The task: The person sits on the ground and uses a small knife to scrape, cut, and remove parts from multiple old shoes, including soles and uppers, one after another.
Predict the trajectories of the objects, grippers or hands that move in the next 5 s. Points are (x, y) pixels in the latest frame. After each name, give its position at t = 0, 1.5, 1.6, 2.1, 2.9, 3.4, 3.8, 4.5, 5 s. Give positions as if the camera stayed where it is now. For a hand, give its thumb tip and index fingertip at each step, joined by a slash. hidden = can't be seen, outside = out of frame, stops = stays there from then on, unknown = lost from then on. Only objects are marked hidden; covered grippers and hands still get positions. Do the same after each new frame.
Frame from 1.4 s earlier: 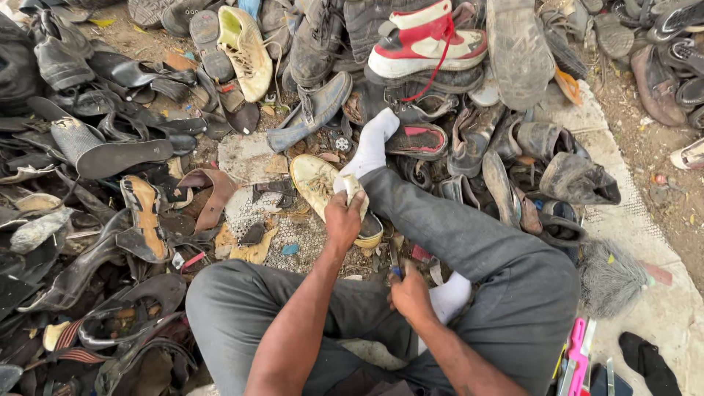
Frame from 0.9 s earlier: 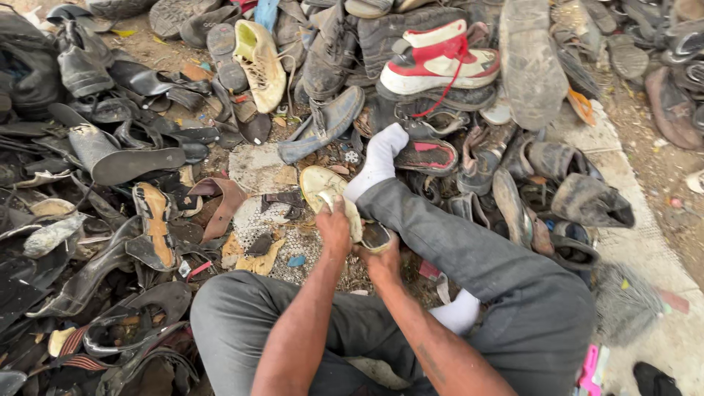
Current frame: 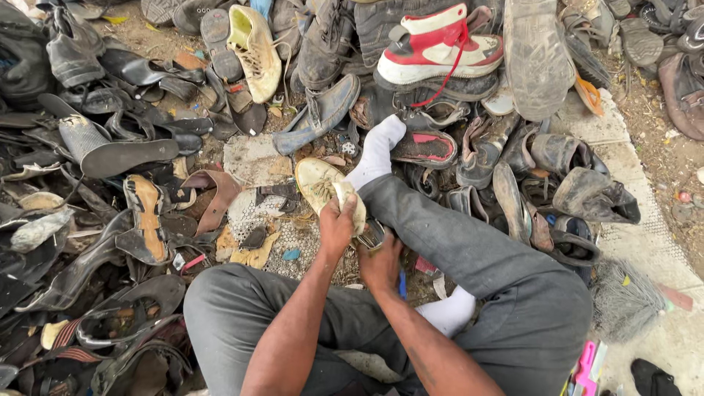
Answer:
cream lace-up sneaker: (333, 198) (339, 197) (338, 197) (343, 199) (339, 211) (318, 223) (319, 222) (314, 224) (304, 224)
blue-handled knife: (403, 284) (403, 284) (403, 284) (403, 284) (406, 274) (411, 268) (404, 268) (376, 233) (364, 257)
left hand: (353, 196)/(358, 199) (361, 221)/(357, 212) (361, 221)/(356, 212) (358, 218)/(355, 216) (362, 239)/(351, 236) (365, 216)/(362, 221) (373, 215)/(362, 226) (363, 216)/(357, 226) (340, 211)/(341, 216)
right hand: (363, 245)/(383, 222) (350, 254)/(354, 243) (352, 255)/(353, 245) (360, 267)/(356, 257) (397, 289)/(411, 287) (414, 280)/(409, 282) (406, 274)/(405, 279) (375, 237)/(377, 240) (363, 254)/(365, 251)

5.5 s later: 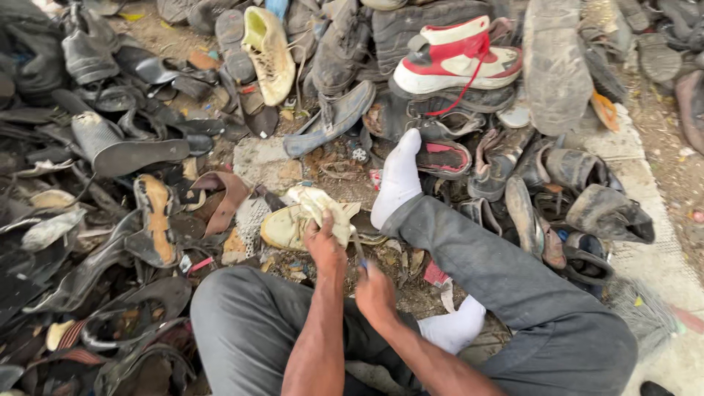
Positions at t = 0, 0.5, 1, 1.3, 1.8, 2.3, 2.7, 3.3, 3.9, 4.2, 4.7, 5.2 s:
cream lace-up sneaker: (310, 223) (308, 224) (316, 233) (335, 227) (357, 229) (353, 225) (349, 221) (342, 225) (341, 222) (335, 221) (346, 234) (362, 235)
blue-handled knife: (361, 255) (350, 245) (364, 272) (374, 265) (380, 247) (390, 264) (378, 250) (368, 263) (363, 272) (341, 333) (402, 295) (412, 289)
left hand: (326, 214)/(328, 211) (318, 214)/(318, 207) (351, 256)/(350, 235) (366, 251)/(359, 235) (378, 239)/(370, 229) (372, 230)/(365, 224) (372, 246)/(369, 235) (362, 236)/(354, 218) (355, 223)/(352, 207) (339, 207)/(337, 193) (368, 271)/(340, 251) (383, 245)/(376, 253)
right hand: (359, 265)/(361, 261) (355, 263)/(353, 262) (362, 275)/(360, 276) (375, 273)/(376, 278) (380, 255)/(384, 259) (387, 272)/(390, 274) (376, 251)/(378, 256) (369, 276)/(370, 276) (360, 277)/(365, 282) (347, 320)/(353, 326) (406, 307)/(397, 307) (414, 304)/(407, 299)

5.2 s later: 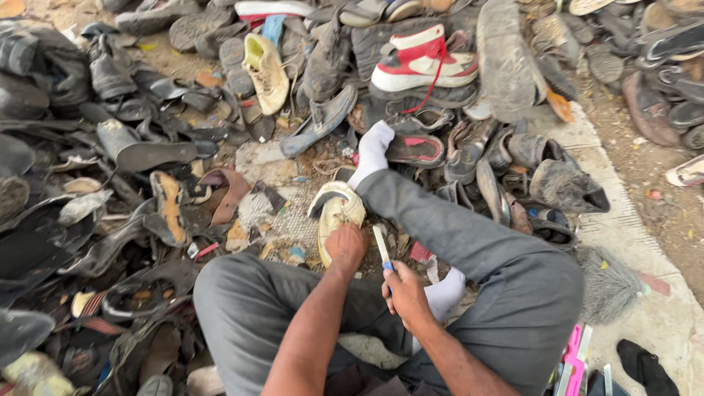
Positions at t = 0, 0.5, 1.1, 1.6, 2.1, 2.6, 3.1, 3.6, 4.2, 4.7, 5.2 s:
cream lace-up sneaker: (340, 217) (332, 211) (328, 207) (327, 204) (325, 198) (322, 199) (312, 205) (311, 215) (316, 215) (308, 209) (307, 207)
blue-handled knife: (384, 255) (364, 241) (354, 238) (351, 239) (358, 259) (359, 266) (369, 271) (380, 265) (390, 255) (359, 229) (376, 249)
left hand: (359, 224)/(354, 233) (350, 223)/(339, 231) (343, 220)/(335, 225) (342, 218)/(337, 221) (333, 209)/(334, 214) (326, 205)/(329, 215) (306, 207)/(302, 211) (321, 261)/(324, 249) (349, 233)/(340, 239) (345, 235)/(340, 237) (346, 231)/(343, 234)
right hand: (387, 269)/(381, 267) (365, 242)/(373, 249) (356, 240)/(363, 245) (350, 243)/(357, 250) (356, 259)/(361, 265) (357, 271)/(363, 282) (374, 282)/(376, 293) (384, 277)/(384, 285) (397, 269)/(392, 264) (361, 239)/(366, 240) (379, 259)/(384, 265)

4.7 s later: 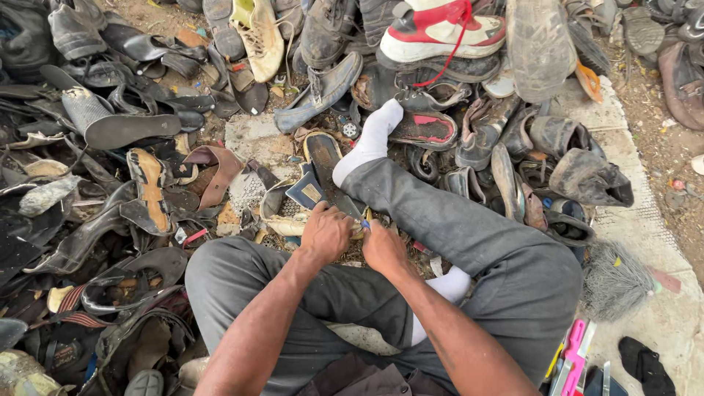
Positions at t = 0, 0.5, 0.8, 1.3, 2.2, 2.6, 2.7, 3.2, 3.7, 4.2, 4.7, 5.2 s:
blue-handled knife: (366, 221) (383, 244) (380, 239) (377, 247) (374, 253) (376, 254) (376, 254) (379, 234) (369, 251) (366, 256) (355, 242) (351, 233)
left hand: (351, 229)/(346, 230) (352, 225)/(349, 227) (356, 228)/(354, 227) (357, 227)/(357, 221) (343, 210)/(342, 209) (344, 205)/(339, 207) (345, 205)/(339, 206) (348, 223)/(346, 225) (341, 236)/(340, 236) (334, 239)/(333, 240) (330, 231)/(332, 230) (331, 225)/(329, 219)
right hand: (368, 232)/(373, 233) (386, 256)/(390, 261) (382, 247)/(387, 257) (377, 254)/(380, 266) (376, 264)/(381, 264) (377, 265)/(382, 265) (378, 266)/(383, 268) (383, 252)/(384, 241) (373, 259)/(371, 246) (369, 263)/(369, 245) (360, 260)/(357, 238) (351, 248)/(353, 242)

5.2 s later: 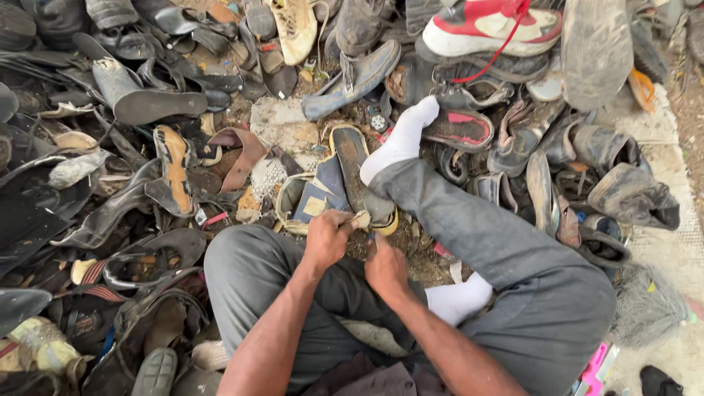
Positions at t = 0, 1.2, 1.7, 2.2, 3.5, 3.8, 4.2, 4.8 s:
cream lace-up sneaker: (327, 196) (330, 195) (324, 201) (325, 209) (321, 211) stops
blue-handled knife: (372, 234) (359, 218) (384, 208) (333, 161) (335, 179) (339, 186) (339, 189) (360, 210)
left hand: (353, 225)/(351, 218) (347, 229)/(347, 226) (342, 171)/(327, 167) (330, 169)/(322, 169) (316, 170)/(317, 167) (317, 166)/(316, 169) (316, 168)/(314, 170) (314, 168)/(311, 162)
right hand: (371, 249)/(373, 243) (358, 240)/(358, 244) (390, 223)/(389, 208) (347, 172)/(337, 155) (349, 189)/(337, 170) (350, 193)/(339, 176) (357, 202)/(342, 183) (371, 217)/(360, 199)

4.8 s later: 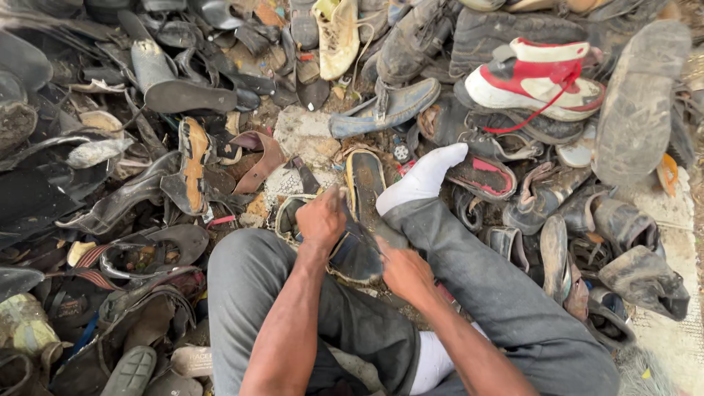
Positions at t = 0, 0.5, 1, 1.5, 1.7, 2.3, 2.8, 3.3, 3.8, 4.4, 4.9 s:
cream lace-up sneaker: (338, 236) (340, 236) (329, 239) (331, 245) (347, 255) (343, 256) (339, 261) (338, 262) (330, 243) (336, 188) (335, 195)
blue-handled knife: (377, 249) (399, 256) (350, 224) (360, 234) (382, 259) (408, 263) (389, 263) (380, 258) (420, 271) (415, 247) (399, 225)
left hand: (340, 198)/(338, 190) (371, 240)/(346, 211) (341, 266)/(336, 242) (350, 256)/(348, 256) (351, 263)/(347, 260) (355, 279)/(353, 274) (356, 285)/(354, 281) (359, 291)/(357, 286) (353, 302)/(357, 293) (324, 199)/(303, 198) (370, 243)/(374, 211)
right hand: (387, 259)/(379, 237) (404, 271)/(404, 249) (363, 235)/(350, 218) (380, 250)/(365, 232) (401, 274)/(384, 250) (425, 284)/(406, 261) (415, 284)/(391, 260) (407, 278)/(386, 258) (439, 298)/(427, 273) (415, 253)/(419, 249) (391, 237)/(393, 231)

